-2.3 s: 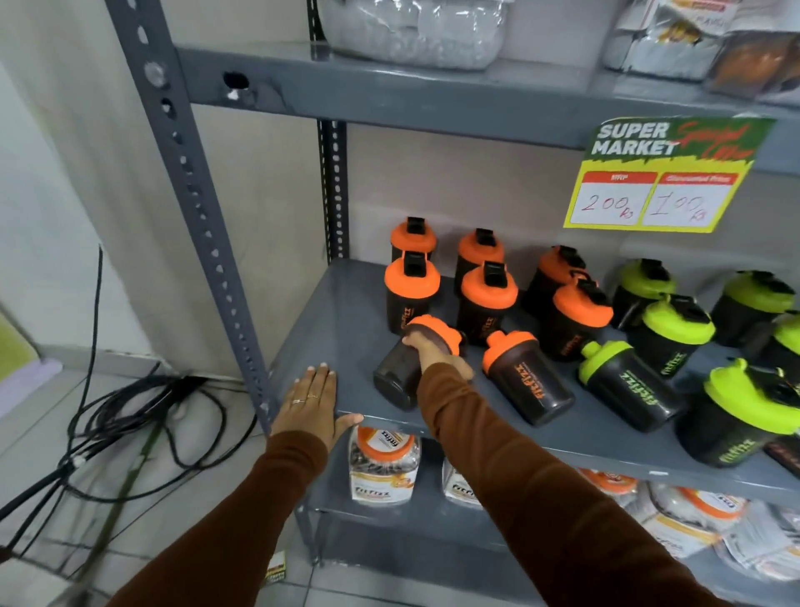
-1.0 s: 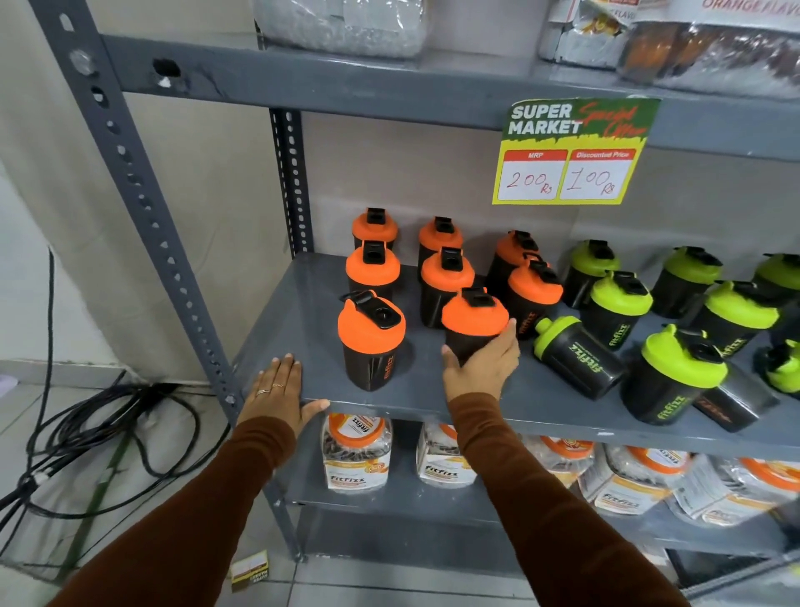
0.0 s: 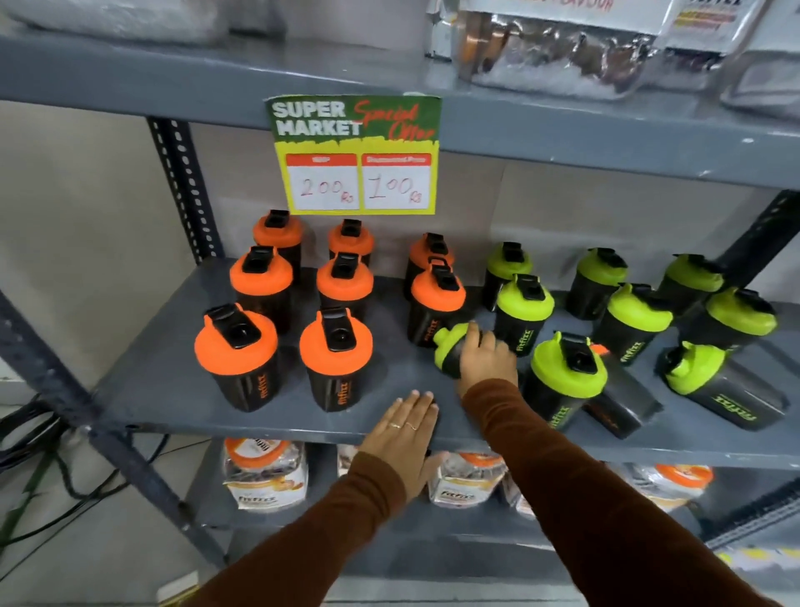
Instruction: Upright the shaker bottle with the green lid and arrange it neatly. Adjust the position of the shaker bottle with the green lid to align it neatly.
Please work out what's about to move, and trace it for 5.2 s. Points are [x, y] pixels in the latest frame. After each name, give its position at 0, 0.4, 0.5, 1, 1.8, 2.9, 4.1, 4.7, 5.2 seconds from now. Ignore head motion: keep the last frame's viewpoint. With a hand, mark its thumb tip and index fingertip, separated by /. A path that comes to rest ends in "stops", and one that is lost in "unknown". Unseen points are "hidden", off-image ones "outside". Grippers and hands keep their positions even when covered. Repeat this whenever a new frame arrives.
black shaker bottle with green lid: [462, 352] [510, 319] [577, 304] [703, 374] [707, 385] [707, 385] [707, 385] [707, 386] [693, 392]
black shaker bottle with orange lid: [621, 394] [621, 394] [621, 394] [621, 394] [633, 353] [457, 361] [464, 365] stops
black shaker bottle with green lid: [726, 386] [726, 386] [726, 386] [726, 386] [726, 386] [726, 386] [714, 371] [748, 386] [756, 390]
left hand: [439, 460]/[423, 429] [449, 428]/[416, 437] [449, 427]/[414, 434] [474, 430]/[418, 426] [471, 437]/[424, 396] [422, 427]/[401, 433] [692, 458]/[624, 400] [739, 432]/[644, 382] [711, 428]/[649, 401]
right hand: [462, 370]/[479, 319] [478, 350]/[553, 283] [542, 328]/[629, 270] [676, 377]/[747, 353] [613, 380]/[674, 337] [438, 405]/[473, 359] [735, 412]/[782, 379] [742, 427]/outside [758, 435]/outside

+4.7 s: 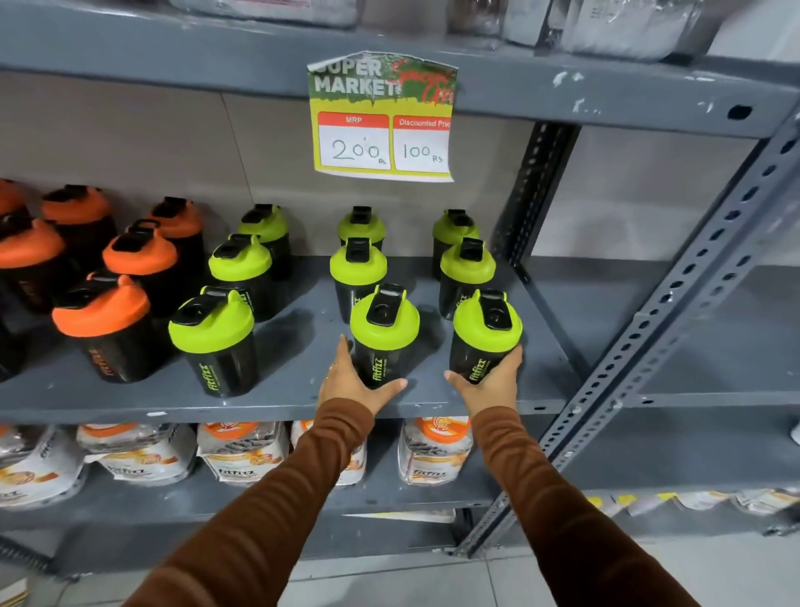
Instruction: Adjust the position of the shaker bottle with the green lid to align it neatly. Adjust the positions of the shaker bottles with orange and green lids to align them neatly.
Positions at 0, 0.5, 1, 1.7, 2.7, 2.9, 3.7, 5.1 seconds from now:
black shaker bottle with green lid: [382, 335] [363, 342] [362, 345] [362, 345] [363, 344] [362, 344] [375, 345] [375, 345]
black shaker bottle with orange lid: [109, 329] [109, 329] [109, 329] [109, 329] [109, 329] [109, 329] [109, 329] [92, 344]
left hand: [410, 380]/[349, 337] [389, 378]/[346, 356] [387, 385]/[346, 361] [386, 388]/[346, 361] [380, 392]/[342, 361] [382, 394]/[344, 359] [190, 409]/[196, 399] [122, 402]/[80, 340]
right hand: [443, 375]/[506, 337] [450, 382]/[504, 343] [458, 391]/[504, 350] [460, 391]/[499, 356] [462, 390]/[500, 352] [458, 390]/[515, 341] [234, 388]/[284, 339] [190, 392]/[269, 342]

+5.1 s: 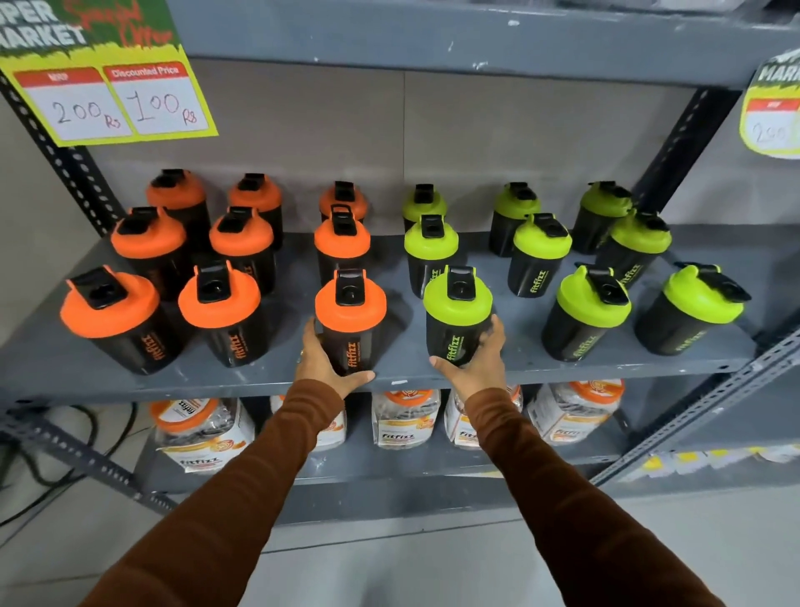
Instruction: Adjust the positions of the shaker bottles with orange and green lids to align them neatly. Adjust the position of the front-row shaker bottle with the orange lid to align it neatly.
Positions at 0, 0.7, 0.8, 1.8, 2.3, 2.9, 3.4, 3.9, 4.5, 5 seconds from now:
black shaker bottle with orange lid: [122, 322] [122, 322] [122, 322] [122, 322] [129, 318] [131, 324] [139, 327] [136, 327] stops
left hand: [373, 373]/[319, 319] [368, 374]/[325, 332] [367, 373]/[326, 332] [228, 367]/[207, 366] [171, 351]/[101, 327] [166, 373]/[124, 323] [159, 377]/[131, 329] [157, 377]/[129, 329] [153, 392]/[127, 326] [152, 378]/[122, 330]
right hand: [428, 362]/[485, 316] [439, 363]/[479, 323] [438, 363]/[481, 322] [273, 369]/[286, 343] [218, 360]/[286, 305] [217, 369]/[272, 315] [219, 374]/[271, 319] [220, 376]/[267, 331] [217, 386]/[274, 320] [215, 377]/[267, 324]

